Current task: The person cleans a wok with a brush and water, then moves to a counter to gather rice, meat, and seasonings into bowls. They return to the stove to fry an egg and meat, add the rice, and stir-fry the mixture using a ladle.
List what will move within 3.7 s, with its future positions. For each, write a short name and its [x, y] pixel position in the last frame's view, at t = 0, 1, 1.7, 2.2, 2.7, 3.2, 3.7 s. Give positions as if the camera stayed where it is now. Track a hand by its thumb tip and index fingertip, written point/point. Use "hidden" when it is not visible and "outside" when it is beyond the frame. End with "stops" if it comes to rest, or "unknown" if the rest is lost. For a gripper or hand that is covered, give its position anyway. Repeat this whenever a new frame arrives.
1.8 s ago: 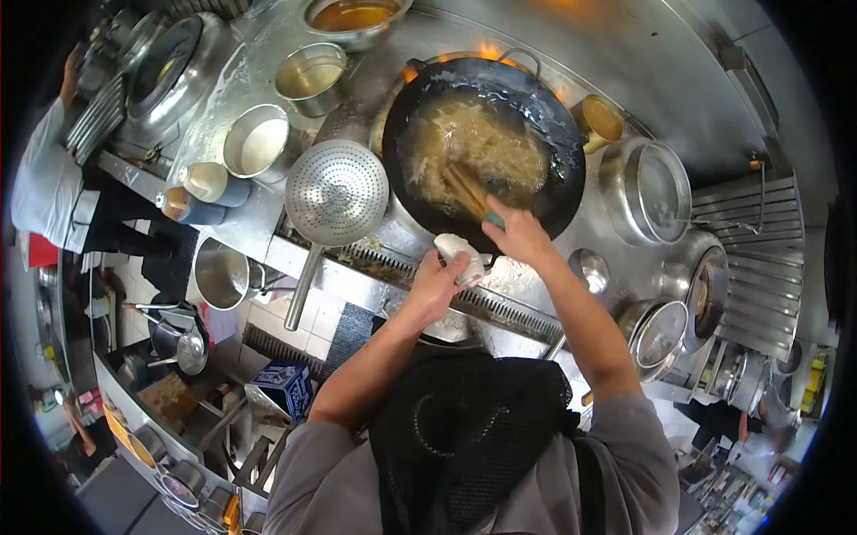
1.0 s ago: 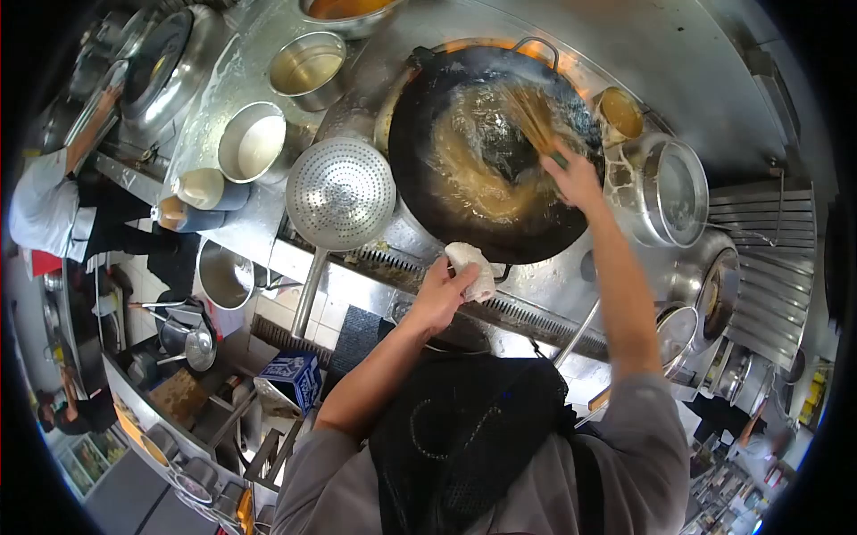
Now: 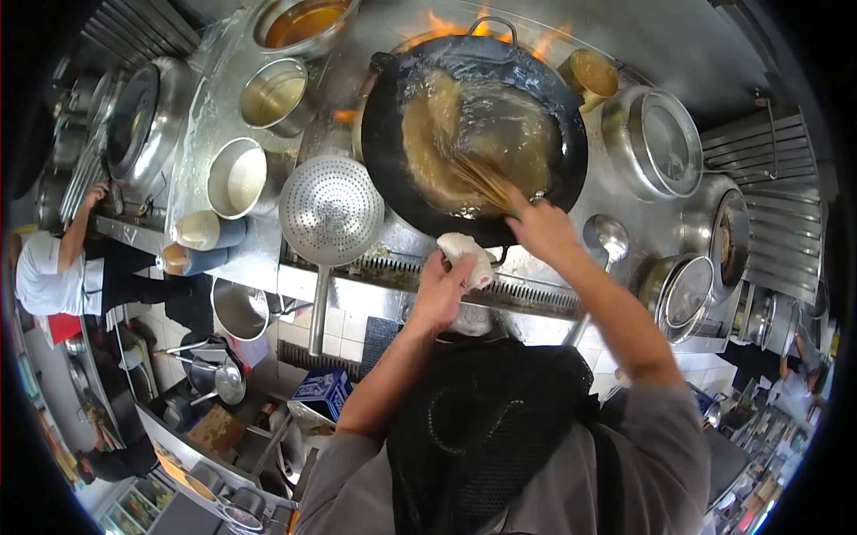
large black wok: [474, 142] [491, 147] [507, 200] [519, 187] [585, 200] [514, 160] [486, 153]
bamboo wok brush with green handle: [493, 187] [598, 194] [599, 328] [560, 243] [632, 279] [637, 198] [774, 317]
white folded cloth: [466, 258] [464, 258] [471, 316] [487, 322] [492, 311] [448, 279] [452, 255]
left hand: [469, 252]/[472, 240] [475, 241]/[475, 237] [482, 305]/[481, 299] [496, 317]/[469, 298] [499, 313]/[486, 289] [453, 272]/[443, 257] [456, 238]/[457, 233]
right hand: [512, 218]/[514, 182] [603, 241]/[613, 215] [588, 371]/[609, 343] [578, 270]/[555, 236] [655, 301]/[625, 260] [634, 239]/[653, 212] [716, 334]/[765, 343]

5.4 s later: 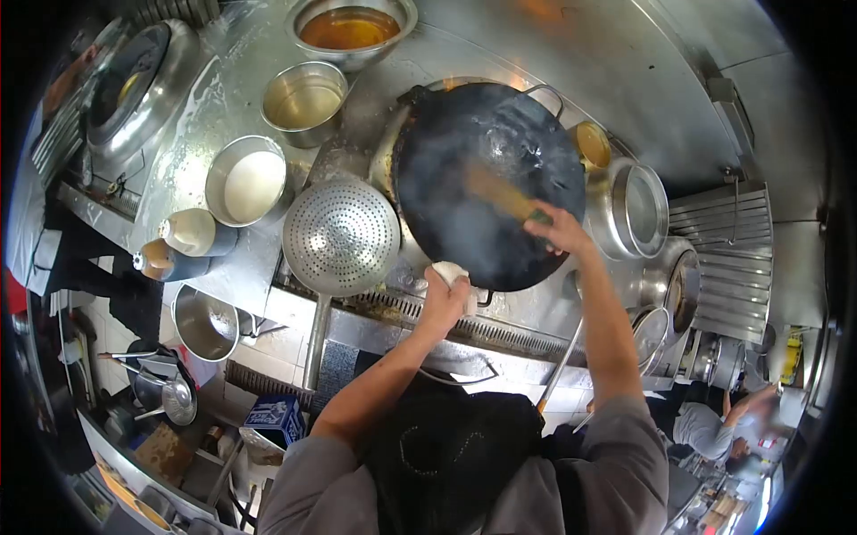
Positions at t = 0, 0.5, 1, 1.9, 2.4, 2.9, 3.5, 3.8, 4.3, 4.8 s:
bamboo wok brush with green handle: [509, 199] [547, 149] [487, 179] [686, 172] [687, 211] [552, 346] hidden hidden hidden hidden
white folded cloth: [455, 281] [454, 282] [455, 285] [459, 290] [447, 283] [374, 333] [370, 339] stops
left hand: [461, 276]/[448, 266] [459, 276]/[450, 267] [464, 278]/[450, 270] [466, 282]/[452, 273] [449, 274]/[441, 269] [377, 342]/[363, 317] [354, 480]/[346, 479] outside outside outside
right hand: [516, 227]/[523, 200] [552, 184]/[556, 176] [516, 203]/[531, 180] [632, 170]/[663, 172] [654, 232]/[676, 231] [532, 377]/[556, 363] [501, 353]/[500, 327] [415, 438]/[395, 421] [358, 534]/[340, 527] outside

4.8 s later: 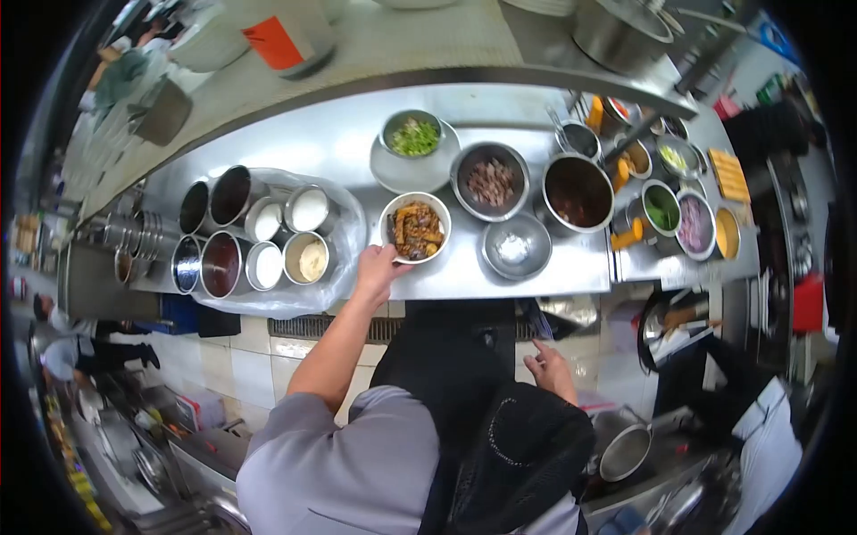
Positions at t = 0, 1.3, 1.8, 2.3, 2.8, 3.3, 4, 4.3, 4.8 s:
white tub of brown food: [415, 229] [328, 113] stops
steel bowl of chopped meat: [490, 181] [447, 183] [398, 230] stops
empty steel bowl: [516, 247] [516, 247] [516, 247] [539, 184] [506, 124] [483, 89] stops
steel bowl of white rice: hidden [494, 175] [494, 175] [483, 190] [474, 237] [535, 232] [631, 412] [516, 432] [382, 422]
left hand: [393, 241]/[396, 244] [422, 192]/[423, 181] [415, 234]/[399, 229] [482, 211]/[482, 197] [441, 258]/[446, 237] [499, 241]/[512, 216] [602, 417]/[613, 400] [493, 452]/[488, 435] [386, 447]/[374, 432]
right hand: [529, 357]/[537, 340] [542, 320]/[553, 305] [545, 282]/[552, 274] [562, 205]/[558, 189] [505, 107]/[503, 107] [557, 438]/[569, 439] [581, 445]/[588, 434] [606, 415]/[610, 398] [473, 386]/[465, 367]

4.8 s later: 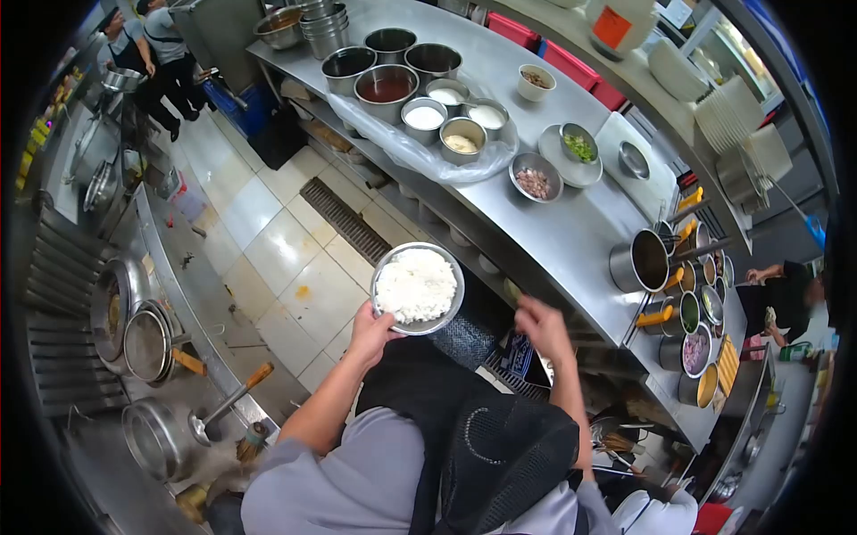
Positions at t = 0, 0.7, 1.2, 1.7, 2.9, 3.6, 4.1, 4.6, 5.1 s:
steel bowl of white rice: [416, 288] [355, 167] [367, 151] [378, 128] [376, 130] [359, 133] [363, 134] stops
long metal spoon: [517, 294] [446, 77] [477, 73] [486, 90] [459, 86] [471, 104] [472, 101] hidden hidden
left hand: [395, 314]/[393, 294] [337, 192]/[337, 181] [354, 176]/[350, 166] [367, 157]/[360, 146] [368, 153]/[365, 149] [353, 158]/[347, 151] [356, 159]/[351, 152] [362, 160]/[356, 152] [364, 160]/[357, 153]
right hand: [519, 312]/[520, 296] [445, 78]/[446, 77] [485, 66]/[483, 73] [501, 80]/[493, 86] [466, 72]/[462, 85] [488, 90]/[480, 98] [488, 86]/[480, 95] unknown

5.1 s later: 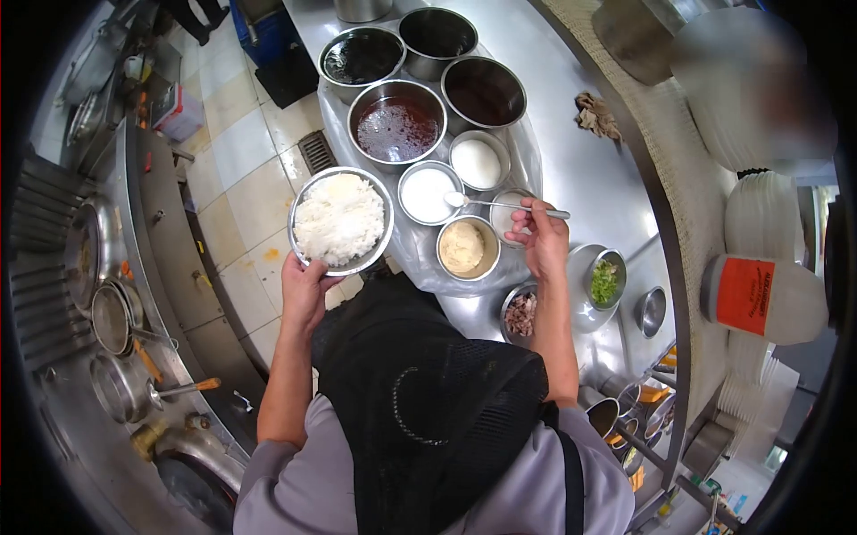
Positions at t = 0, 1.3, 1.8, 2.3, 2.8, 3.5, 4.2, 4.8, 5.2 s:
steel bowl of white rice: [340, 221] [350, 224] [350, 224] [351, 226] [365, 231] [361, 240] [275, 334] [249, 432] [280, 495]
long metal spoon: hidden [530, 276] [511, 270] [528, 276] [521, 269] [531, 271] [485, 288] hidden hidden
left hand: [324, 260]/[322, 236] [329, 262]/[330, 239] [328, 262]/[330, 239] [331, 263]/[333, 241] [343, 266]/[342, 242] [341, 282]/[342, 258] [276, 364]/[265, 348] [261, 448]/[253, 441] [302, 500]/[297, 499]

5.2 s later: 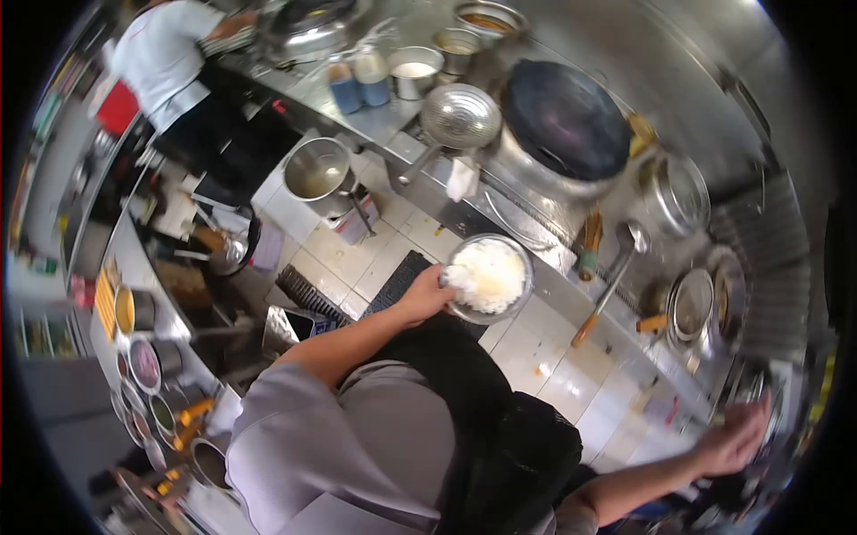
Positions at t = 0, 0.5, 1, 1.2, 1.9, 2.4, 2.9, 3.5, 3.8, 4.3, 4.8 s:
steel bowl of white rice: [489, 278] [324, 233] [284, 163] [287, 152] [283, 139] [309, 144] [301, 163] [262, 246] [250, 372] [286, 487] [277, 484]
squeeze bottle of dark sauce: [371, 74] [371, 74] [376, 76] [377, 79] [383, 78] [380, 175] [376, 195] [372, 87] stops
left hand: [458, 287]/[462, 273] [329, 271]/[325, 259] [296, 222]/[292, 214] [296, 212]/[292, 204] [296, 192]/[294, 184] [319, 179]/[315, 176] [316, 191]/[313, 187] [290, 268]/[283, 265] [298, 383]/[288, 385] [293, 471]/[295, 480] [309, 323]/[308, 323]
right hand: [755, 414]/[767, 393] [430, 145]/[447, 109] [359, 84]/[384, 54] [361, 86]/[385, 58] [360, 77]/[385, 55] [354, 163]/[365, 145] [354, 195]/[353, 172] [354, 95]/[363, 68] [363, 96]/[380, 70] [397, 194]/[398, 172] [533, 243]/[539, 225]

